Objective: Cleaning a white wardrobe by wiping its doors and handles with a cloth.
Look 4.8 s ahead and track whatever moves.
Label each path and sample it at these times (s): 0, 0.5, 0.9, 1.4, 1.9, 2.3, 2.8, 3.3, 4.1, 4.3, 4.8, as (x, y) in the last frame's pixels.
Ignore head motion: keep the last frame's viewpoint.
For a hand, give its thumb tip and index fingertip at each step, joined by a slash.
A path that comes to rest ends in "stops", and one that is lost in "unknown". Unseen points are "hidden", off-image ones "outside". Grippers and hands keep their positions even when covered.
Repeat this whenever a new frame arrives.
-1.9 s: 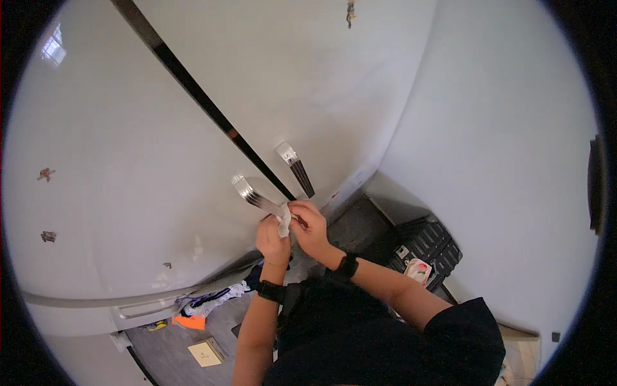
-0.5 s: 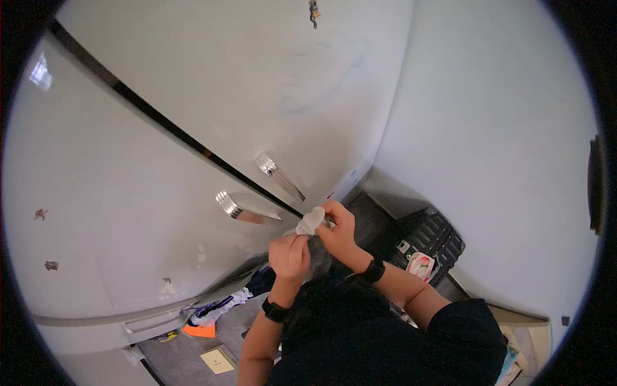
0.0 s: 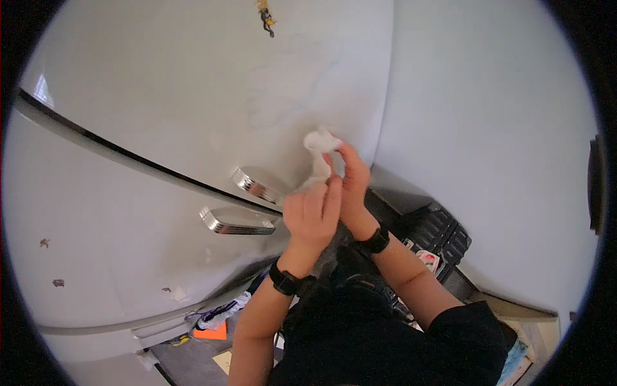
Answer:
white cleaning cloth: (319, 154) (286, 158) (290, 146) (349, 146) (325, 114) (326, 142) (342, 176) (330, 184) (375, 144) (366, 197) (124, 282)
left hand: (331, 192)/(336, 181) (336, 207)/(317, 175) (337, 162)/(309, 127) (363, 157)/(361, 138) (364, 155)/(355, 123) (357, 176)/(352, 152) (351, 204)/(347, 197) (349, 211)/(347, 198) (394, 199)/(395, 169) (390, 257)/(398, 230) (195, 309)/(154, 296)
right hand: (322, 156)/(329, 136) (266, 181)/(280, 143) (261, 175)/(264, 137) (327, 131)/(342, 109) (287, 138)/(301, 102) (311, 152)/(324, 122) (329, 160)/(341, 144) (316, 169)/(329, 150) (308, 184)/(327, 143) (277, 228)/(288, 193) (151, 319)/(130, 306)

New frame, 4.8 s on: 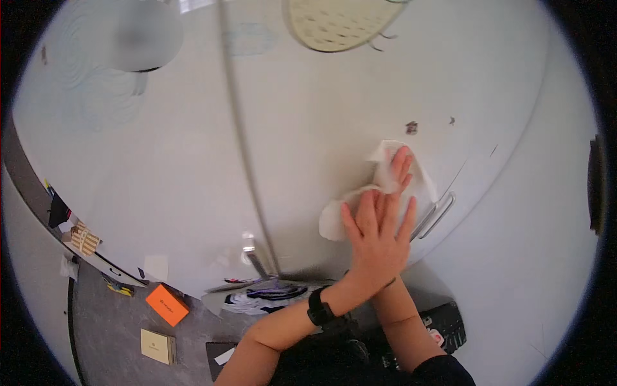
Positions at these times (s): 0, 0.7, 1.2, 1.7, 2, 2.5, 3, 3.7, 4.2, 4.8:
white cleaning cloth: (378, 183) (215, 192) (212, 185) (97, 115) (139, 229) (118, 220) (184, 301) (287, 308) (289, 301) (161, 210)
left hand: (414, 238)/(422, 206) (292, 252)/(286, 212) (282, 244)/(272, 210) (154, 186)/(131, 138) (170, 246)/(150, 221) (145, 237)/(126, 211) (222, 314)/(208, 292) (263, 326)/(236, 305) (254, 317)/(241, 316) (112, 230)/(106, 235)
right hand: (370, 226)/(381, 200) (212, 209)/(214, 158) (194, 200)/(188, 155) (97, 178)/(84, 129) (150, 259)/(135, 233) (133, 251)/(117, 226) (203, 292)/(199, 277) (301, 318)/(282, 300) (299, 315)/(289, 292) (157, 221)/(171, 201)

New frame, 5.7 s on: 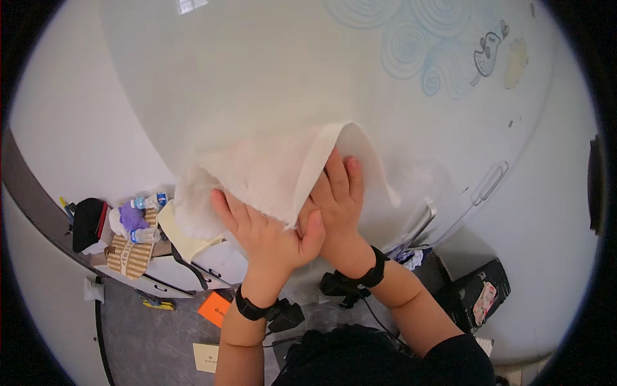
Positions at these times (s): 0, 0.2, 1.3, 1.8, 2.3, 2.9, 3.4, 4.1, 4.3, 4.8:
white cleaning cloth: (275, 179) (281, 198) (304, 227) (302, 221) (303, 229) (317, 256) (305, 267) (270, 155) (254, 157) (298, 246)
left hand: (315, 210)/(286, 165) (317, 225)/(293, 187) (304, 241)/(268, 214) (308, 228)/(270, 212) (308, 235)/(284, 215) (324, 265)/(313, 256) (311, 278)/(298, 276) (288, 162)/(252, 129) (292, 172)/(262, 145) (313, 249)/(301, 237)
right hand: (281, 195)/(278, 173) (290, 217)/(286, 197) (307, 252)/(307, 226) (317, 238)/(313, 219) (319, 254)/(319, 235) (334, 268)/(333, 261) (325, 276)/(324, 267) (310, 198)/(301, 157) (304, 205)/(291, 172) (316, 265)/(311, 251)

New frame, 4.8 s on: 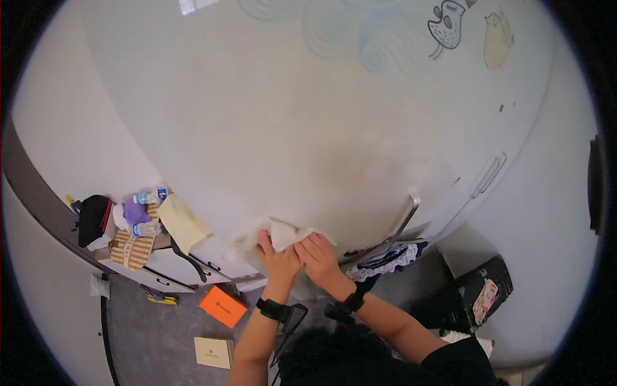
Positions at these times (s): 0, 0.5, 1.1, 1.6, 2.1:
white cleaning cloth: (282, 236) (334, 177) (340, 187) (327, 207) (277, 264)
left hand: (298, 240)/(287, 228) (384, 176)/(383, 150) (385, 189)/(389, 166) (356, 212)/(358, 192) (298, 261)/(285, 248)
right hand: (300, 256)/(294, 241) (378, 198)/(386, 174) (372, 208)/(381, 187) (349, 228)/(353, 211) (298, 275)/(288, 264)

